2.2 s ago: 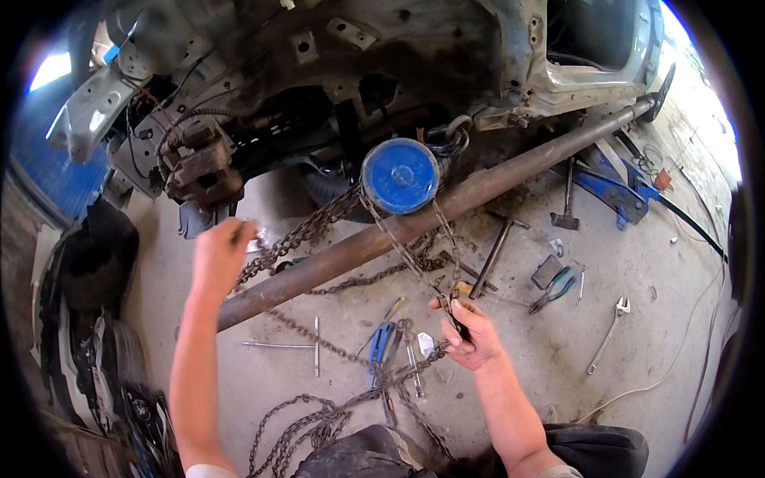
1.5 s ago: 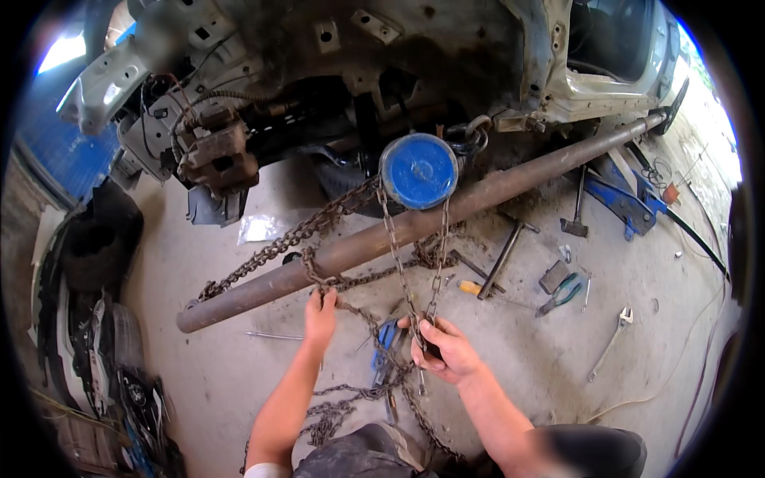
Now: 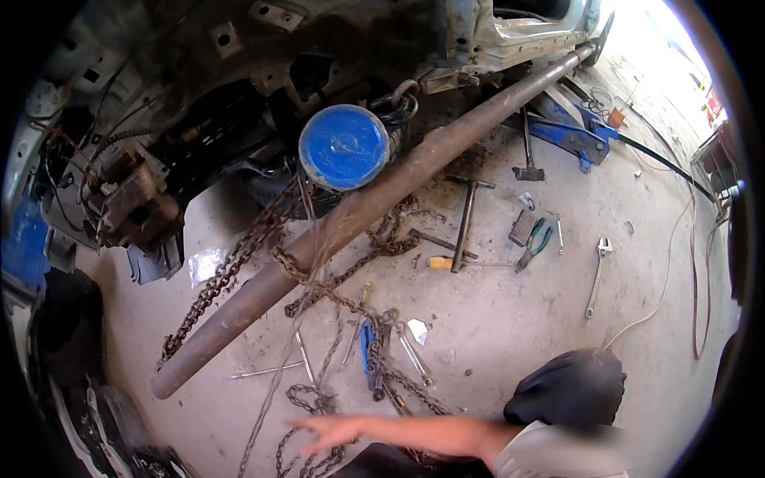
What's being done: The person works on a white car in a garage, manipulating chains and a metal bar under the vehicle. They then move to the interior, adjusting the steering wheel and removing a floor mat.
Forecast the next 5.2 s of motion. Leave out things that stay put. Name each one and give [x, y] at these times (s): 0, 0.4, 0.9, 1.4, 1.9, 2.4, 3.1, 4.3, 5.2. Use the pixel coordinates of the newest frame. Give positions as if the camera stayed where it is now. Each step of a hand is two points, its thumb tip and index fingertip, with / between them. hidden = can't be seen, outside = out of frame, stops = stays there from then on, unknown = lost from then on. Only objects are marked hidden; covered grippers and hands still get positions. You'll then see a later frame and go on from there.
thin metal hand chain of the blue hoist: [299, 329] [343, 302] [295, 308] [303, 309] [327, 309] [295, 344] [324, 284] [248, 360] [300, 356]
left hand: outside [295, 423]/[292, 420] [289, 344]/[285, 358] [260, 441]/[256, 440] [328, 255]/[327, 263] [239, 381]/[243, 408] [334, 296]/[318, 265] [224, 440]/[219, 436] [318, 273]/[310, 283]
right hand: [304, 446]/[288, 424] [351, 309]/[331, 324] [276, 410]/[273, 401] [313, 322]/[289, 337] [334, 339]/[329, 375] [394, 219]/[374, 233] [306, 349]/[301, 373] [206, 453]/[208, 452] [266, 368]/[251, 375]

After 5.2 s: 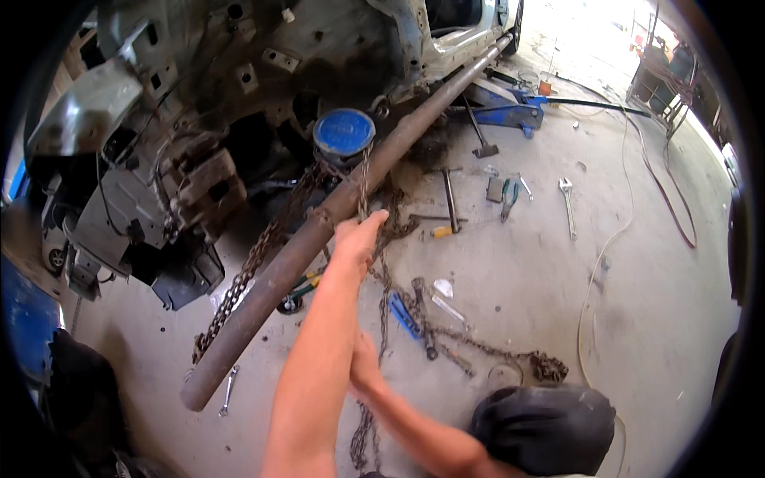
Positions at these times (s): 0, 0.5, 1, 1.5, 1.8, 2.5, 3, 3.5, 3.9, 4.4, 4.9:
thin metal hand chain of the blue hoist: [378, 299] [334, 330] [358, 327] [344, 358] [339, 337] [328, 340] [349, 324] [341, 335] [346, 325] [359, 297] [359, 326]
left hand: [382, 219]/[375, 233] [335, 391]/[312, 396] [373, 407]/[353, 416] outside [296, 374]/[323, 377] [324, 445]/[318, 445] [320, 327]/[346, 337] [347, 395]/[338, 394] [317, 450]/[326, 451] [380, 310]/[369, 308] [342, 458]/[343, 452]
right hand: [346, 326]/[329, 343] [295, 436]/[298, 436] [363, 251]/[331, 255] [291, 459]/[294, 472] [299, 459]/[315, 473] [330, 346]/[315, 378] [332, 414]/[331, 444] [360, 267]/[341, 289] [340, 402]/[336, 428] [389, 204]/[356, 223] [359, 370]/[352, 396]

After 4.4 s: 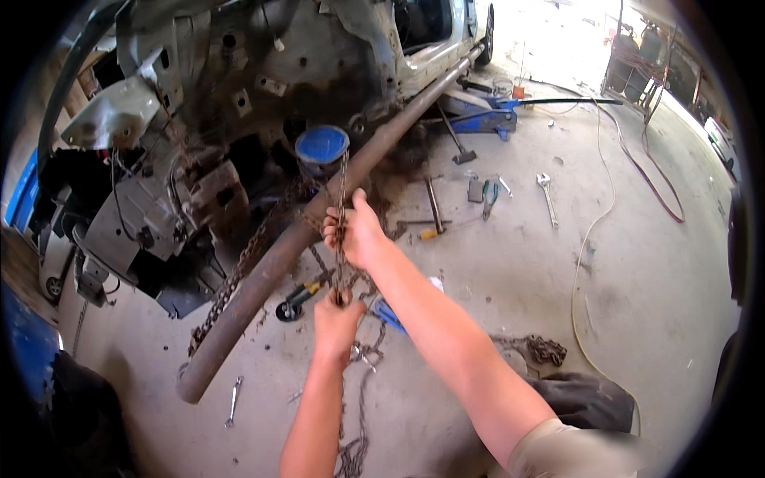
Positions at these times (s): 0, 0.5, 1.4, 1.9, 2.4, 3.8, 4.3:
thin metal hand chain of the blue hoist: [342, 293] [345, 322] [340, 301] [343, 314] [338, 336] [342, 319] [351, 325]
left hand: [362, 302]/[351, 300] [342, 454]/[343, 449] [350, 299]/[351, 316] [357, 335]/[351, 348] [317, 411]/[342, 415] [360, 315]/[353, 321] [368, 452]/[354, 452]
right hand: [362, 207]/[334, 227] [348, 361]/[344, 386] [342, 237]/[333, 253] [346, 255]/[338, 277] [341, 411]/[342, 442] [365, 254]/[330, 279] [356, 350]/[353, 377]

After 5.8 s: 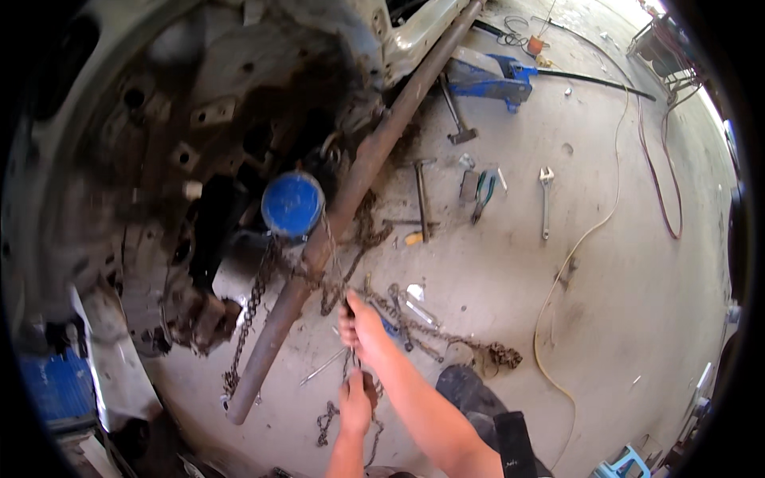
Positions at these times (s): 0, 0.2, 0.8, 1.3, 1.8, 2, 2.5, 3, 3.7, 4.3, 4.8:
thin metal hand chain of the blue hoist: [353, 341] [330, 353] [336, 361] [345, 353] [336, 372] [340, 377] [338, 374] [330, 372] [335, 358] [340, 370] [324, 372]
left hand: [356, 369]/[367, 390] [330, 372]/[338, 391] [321, 405]/[345, 410] [332, 351]/[343, 368] [331, 440]/[343, 450] [330, 391]/[349, 393] [342, 377]/[343, 388] [317, 468]/[322, 470] outside [321, 375]/[338, 378] [326, 447]/[323, 454]
right hand: [351, 292]/[347, 317] [333, 302]/[325, 321] [349, 428]/[344, 446] [334, 291]/[327, 310] [338, 413]/[336, 428] [348, 423]/[346, 436] [341, 438]/[345, 446] outside [324, 374]/[320, 385] [326, 427]/[327, 435] [321, 477]/[319, 474]

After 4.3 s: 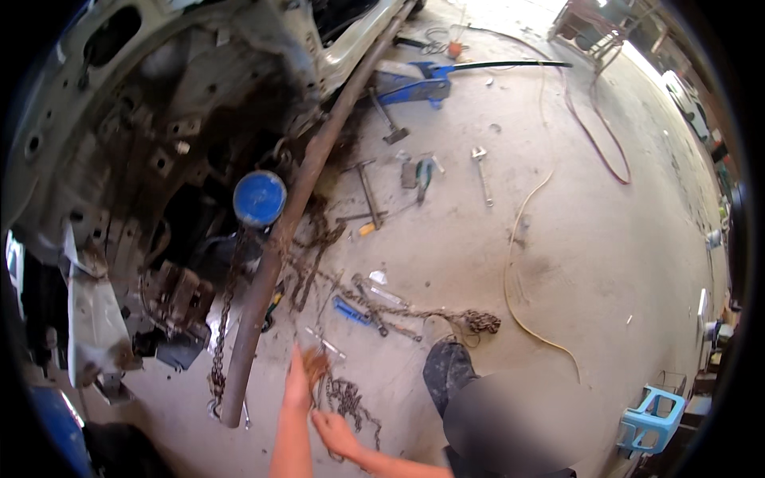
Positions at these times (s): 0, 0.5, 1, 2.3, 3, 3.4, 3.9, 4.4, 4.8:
thin metal hand chain of the blue hoist: [318, 353] [305, 367] [311, 366] [365, 315] hidden hidden hidden hidden hidden
left hand: [299, 357]/[318, 363] [321, 444]/[320, 453] [332, 451]/[340, 466] [390, 354]/[386, 357] [451, 154]/[435, 170] [505, 120]/[495, 130] [536, 100]/[531, 109] [563, 86]/[561, 93] [591, 86]/[589, 93]
right hand: [314, 411]/[318, 424] outside [307, 297]/[293, 309] [434, 324]/[436, 332] [527, 143]/[525, 150] [561, 136]/[559, 142] [571, 108]/[569, 113] [583, 104]/[584, 107] [601, 97]/[601, 100]

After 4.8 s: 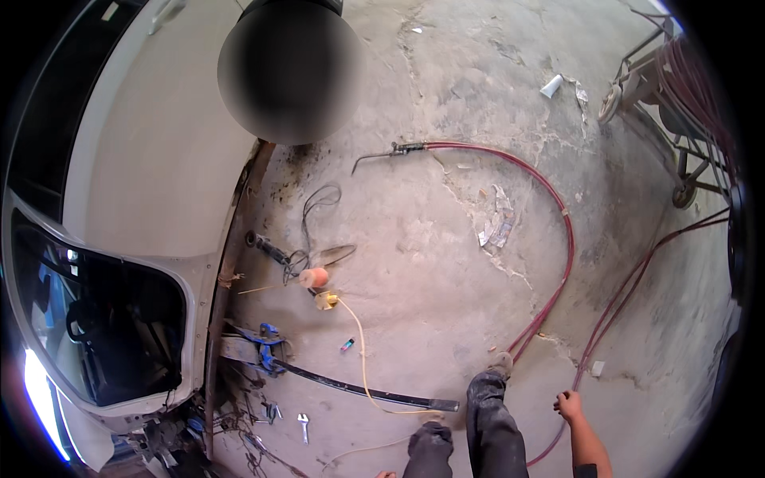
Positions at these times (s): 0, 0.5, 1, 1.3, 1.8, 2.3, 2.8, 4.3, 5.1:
left hand: [393, 476]/[391, 473] [418, 472]/[416, 469] [485, 409]/[482, 412] [498, 355]/[491, 366] [422, 315]/[426, 326] [348, 217]/[350, 219] [341, 204]/[339, 203] [335, 194]/[330, 193] [358, 195]/[362, 200]
right hand: [557, 395]/[554, 397] [570, 364]/[569, 366] [595, 277]/[594, 282] [525, 222]/[526, 229] [396, 180]/[399, 186] [335, 172]/[335, 171] [329, 172]/[325, 162] [327, 172]/[325, 162] [347, 187]/[346, 176]

